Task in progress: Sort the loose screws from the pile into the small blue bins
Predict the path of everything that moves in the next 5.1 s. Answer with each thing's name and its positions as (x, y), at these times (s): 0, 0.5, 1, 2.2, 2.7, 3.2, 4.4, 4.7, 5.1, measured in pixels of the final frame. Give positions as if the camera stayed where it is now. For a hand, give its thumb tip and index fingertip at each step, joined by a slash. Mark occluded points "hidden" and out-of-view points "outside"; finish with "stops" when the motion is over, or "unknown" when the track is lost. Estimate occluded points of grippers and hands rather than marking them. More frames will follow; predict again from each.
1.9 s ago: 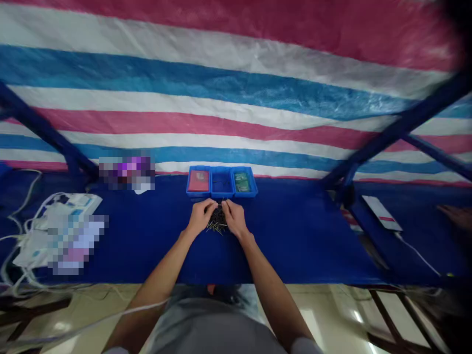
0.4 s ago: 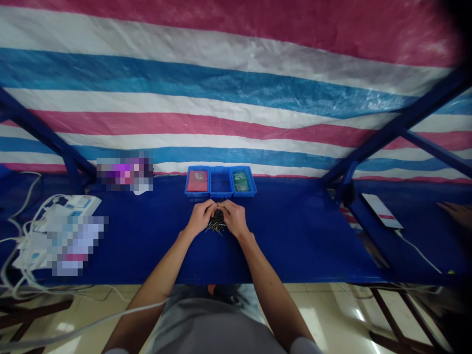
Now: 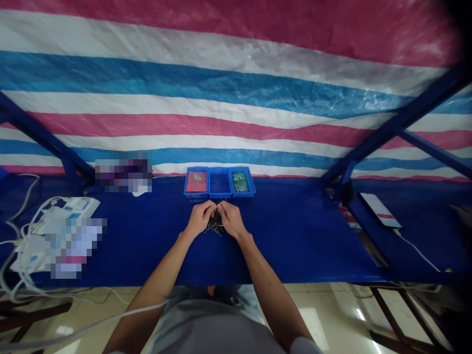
left hand: (216, 205)/(214, 214) (217, 206)/(218, 211) (218, 207)/(219, 210) (207, 199)/(208, 208) (206, 198)/(210, 202) (207, 198)/(210, 200) (221, 212)/(221, 212) (219, 209)/(219, 212) (217, 208)/(217, 211)
right hand: (219, 205)/(219, 214) (222, 201)/(225, 214) (223, 200)/(228, 212) (231, 199)/(226, 199) (232, 208)/(231, 210) (228, 199)/(229, 203) (221, 202)/(220, 203) stops

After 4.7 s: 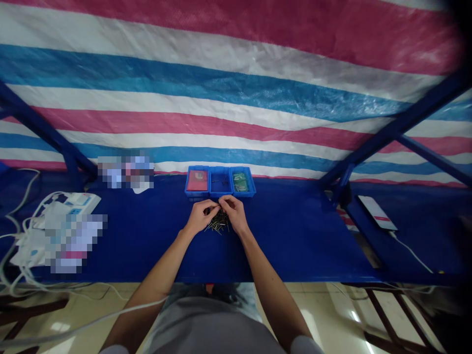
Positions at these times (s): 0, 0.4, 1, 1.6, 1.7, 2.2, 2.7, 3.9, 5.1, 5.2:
right hand: (221, 200)/(220, 202) (224, 200)/(223, 201) (221, 205)/(215, 206) (220, 206)/(217, 210) (220, 206)/(218, 211) (221, 202)/(219, 214) (220, 206)/(215, 207) (220, 204)/(218, 210) (220, 204)/(218, 210) (220, 203)/(221, 212)

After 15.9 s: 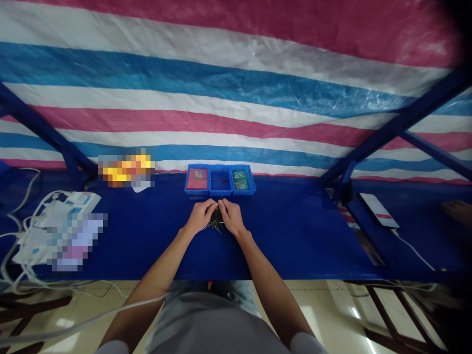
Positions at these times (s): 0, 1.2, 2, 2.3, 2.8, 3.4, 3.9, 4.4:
thin metal screw: (218, 203) (219, 203) (220, 203) (220, 203) (219, 203) (216, 202) (220, 177) hidden
left hand: (217, 204)/(217, 210) (216, 205)/(218, 210) (216, 204)/(218, 208) (216, 204)/(218, 208) (215, 203)/(217, 208) (212, 201)/(213, 206) (209, 199)/(212, 204) (206, 196)/(209, 199)
right hand: (220, 202)/(220, 211) (220, 201)/(221, 214) (223, 198)/(229, 211) (224, 198)/(231, 211) (223, 199)/(230, 212) (219, 203)/(218, 202) (225, 179)/(221, 178) (233, 198)/(230, 200)

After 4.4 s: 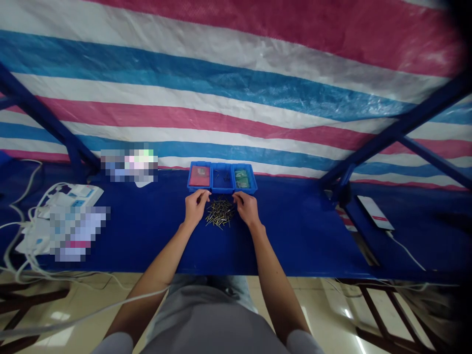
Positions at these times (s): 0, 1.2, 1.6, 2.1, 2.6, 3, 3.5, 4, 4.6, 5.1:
thin metal screw: hidden (235, 205) (231, 196) (218, 196) stops
left hand: (208, 193)/(211, 196) (211, 194)/(213, 194) (217, 198)/(218, 197) (215, 197)/(216, 201) (217, 199)/(217, 205) (216, 199)/(218, 205) (217, 201)/(218, 206) (217, 199)/(217, 205) (218, 200)/(219, 203) (219, 201)/(218, 202)
right hand: (235, 196)/(231, 198) (239, 203)/(237, 204) (239, 195)/(237, 195) (222, 196)/(218, 197) (220, 202)/(216, 204) (221, 200)/(218, 206) (222, 199)/(224, 211) (223, 200)/(218, 201) stops

